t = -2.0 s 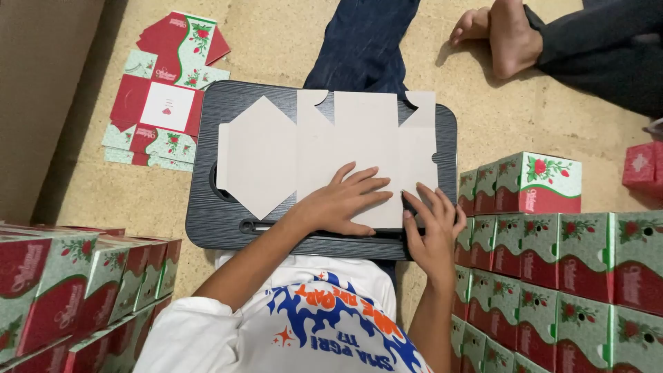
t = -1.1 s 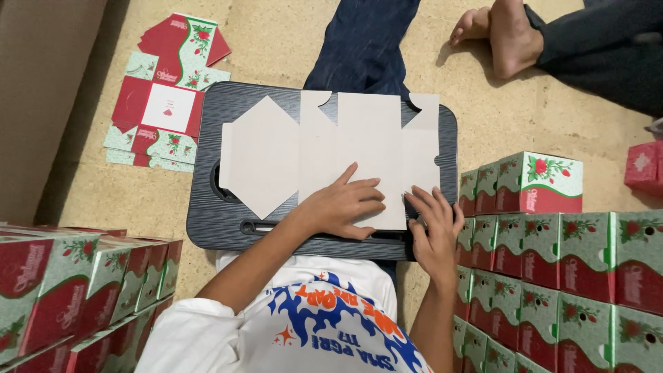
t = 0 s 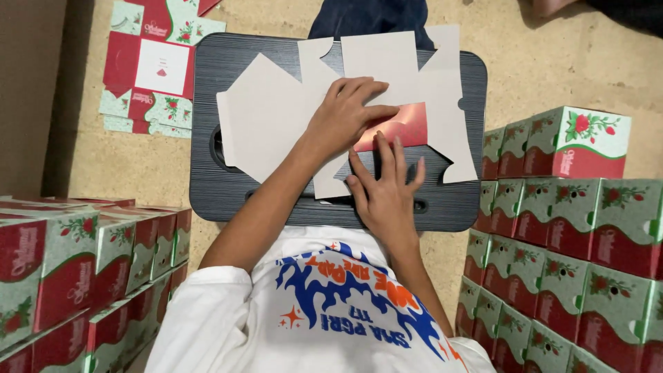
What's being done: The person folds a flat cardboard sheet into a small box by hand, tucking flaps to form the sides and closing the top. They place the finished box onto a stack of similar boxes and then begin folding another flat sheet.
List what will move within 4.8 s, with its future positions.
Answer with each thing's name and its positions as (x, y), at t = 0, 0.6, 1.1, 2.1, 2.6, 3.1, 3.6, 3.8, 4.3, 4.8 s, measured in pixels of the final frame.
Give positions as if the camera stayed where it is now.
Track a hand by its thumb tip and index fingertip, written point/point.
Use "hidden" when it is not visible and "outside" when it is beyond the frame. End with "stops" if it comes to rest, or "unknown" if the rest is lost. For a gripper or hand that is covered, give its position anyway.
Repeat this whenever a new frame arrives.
left hand: (381, 114)/(392, 113) (376, 116)/(393, 110) (389, 116)/(395, 107) (386, 113)/(393, 101) (389, 172)/(385, 131) (368, 92)/(349, 102) (346, 92)/(346, 88) (347, 92)/(347, 86) (347, 88)/(342, 89) (345, 85)/(341, 90)
right hand: (350, 177)/(347, 155) (356, 173)/(351, 153) (363, 165)/(356, 159) (431, 153)/(417, 154) (460, 51)/(433, 48) (465, 42)/(426, 69) (381, 104)/(380, 90) (357, 100)/(347, 87) (377, 86)/(362, 86) (420, 82)/(398, 81)

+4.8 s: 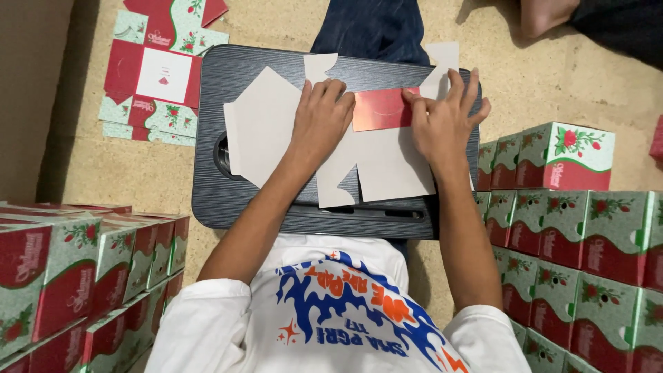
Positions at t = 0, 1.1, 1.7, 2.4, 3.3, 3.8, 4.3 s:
flat die-cut cardboard box sheet: (348, 125) (350, 135) (344, 131) (345, 133) (340, 138) stops
left hand: (350, 98)/(346, 103) (367, 112)/(353, 106) (324, 73)/(308, 50) (334, 111)/(336, 107) (328, 130)/(323, 107) (324, 130)/(316, 103) (333, 134)/(317, 104)
right hand: (423, 98)/(401, 96) (421, 99)/(425, 87) (442, 90)/(427, 82) (409, 89)/(431, 63) (327, 134)/(322, 104) stops

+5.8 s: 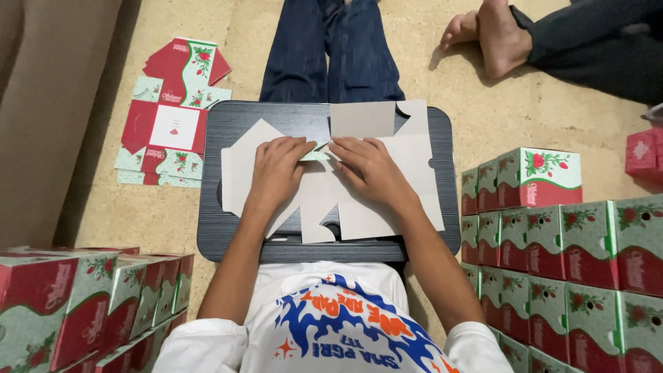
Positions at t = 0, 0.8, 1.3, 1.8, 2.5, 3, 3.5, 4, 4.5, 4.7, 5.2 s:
flat die-cut cardboard box sheet: (331, 173) (321, 148) (331, 125) (347, 154) stops
left hand: (304, 162)/(314, 145) (257, 120)/(252, 112) (269, 170)/(242, 155) (384, 233)/(382, 226) (362, 151)/(363, 139) (361, 153)/(362, 130) (364, 153)/(358, 130) (361, 152)/(359, 129) (362, 153)/(360, 129) (362, 152)/(360, 129) (367, 156)/(366, 130)
right hand: (336, 165)/(326, 145) (365, 173)/(374, 170) (401, 136)/(418, 104) (389, 117)/(384, 107) (364, 152)/(364, 145) (365, 151)/(366, 129) stops

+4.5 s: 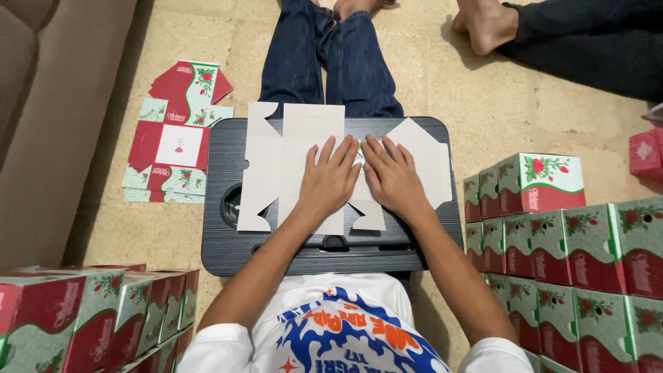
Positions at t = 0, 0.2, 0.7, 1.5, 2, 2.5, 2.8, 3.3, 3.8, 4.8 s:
flat die-cut cardboard box sheet: (344, 170) (344, 171) (344, 171) (344, 170) (344, 171) (336, 175) (330, 173) (310, 182) (319, 182) (322, 185)
left hand: (360, 166)/(357, 143) (360, 165)/(358, 143) (365, 169)/(363, 144) (367, 170)/(357, 145) (368, 176)/(357, 143) (347, 128)/(337, 107) (333, 128)/(327, 110) (386, 148)/(385, 114) (404, 147)/(385, 128) (384, 176)/(380, 154)
right hand: (365, 166)/(362, 144) (364, 166)/(364, 144) (366, 166)/(364, 145) (368, 166)/(366, 144) (370, 164)/(370, 142) (427, 140)/(432, 133) (414, 151)/(424, 139) (405, 189)/(410, 168) (415, 183)/(416, 165) (396, 171)/(394, 151)

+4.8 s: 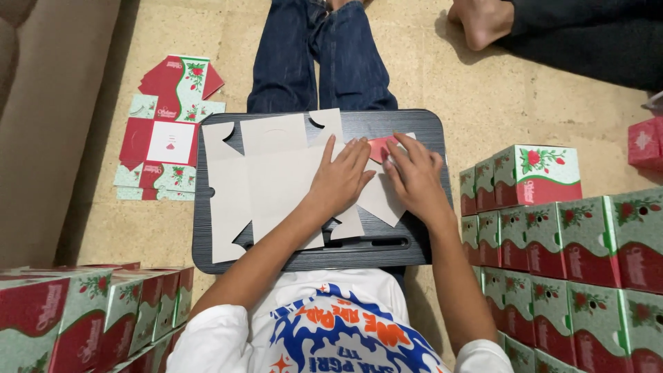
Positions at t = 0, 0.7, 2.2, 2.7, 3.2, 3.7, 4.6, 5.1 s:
left hand: (376, 169)/(372, 147) (374, 172)/(368, 144) (377, 176)/(371, 144) (375, 175)/(368, 143) (376, 181)/(372, 148) (376, 179)/(372, 148) (377, 180)/(372, 148) (375, 195)/(374, 155)
right hand: (388, 164)/(385, 143) (370, 155)/(368, 134) (378, 159)/(372, 142) (385, 160)/(380, 137) (365, 212)/(372, 166) (382, 224)/(377, 198) (365, 218)/(365, 198) (369, 218)/(366, 199)

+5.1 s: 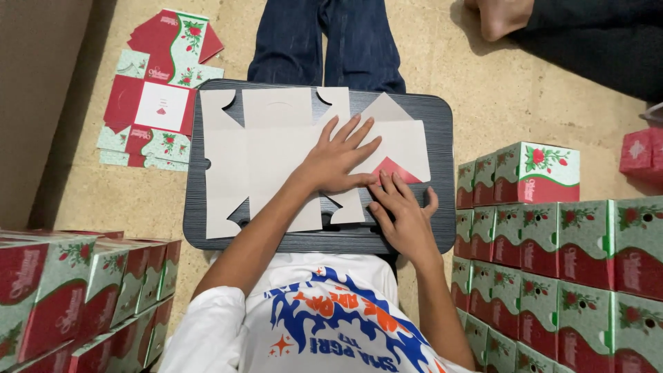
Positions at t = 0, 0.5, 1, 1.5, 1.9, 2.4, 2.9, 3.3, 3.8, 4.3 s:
left hand: (379, 181)/(381, 140) (373, 186)/(382, 148) (374, 186)/(383, 148) (375, 174)/(383, 148) (378, 166)/(380, 160) (387, 188)/(384, 154) (416, 156)/(395, 149) (415, 157)/(396, 152) (410, 155)/(425, 131) (412, 155)/(423, 136)
right hand: (371, 204)/(369, 184) (384, 203)/(393, 182) (393, 200)/(395, 180) (402, 193)/(397, 181) (447, 186)/(447, 167) (450, 186)/(445, 170) (454, 184)/(447, 176) (448, 174)/(439, 163) (409, 181)/(415, 162) (429, 149)/(432, 142)

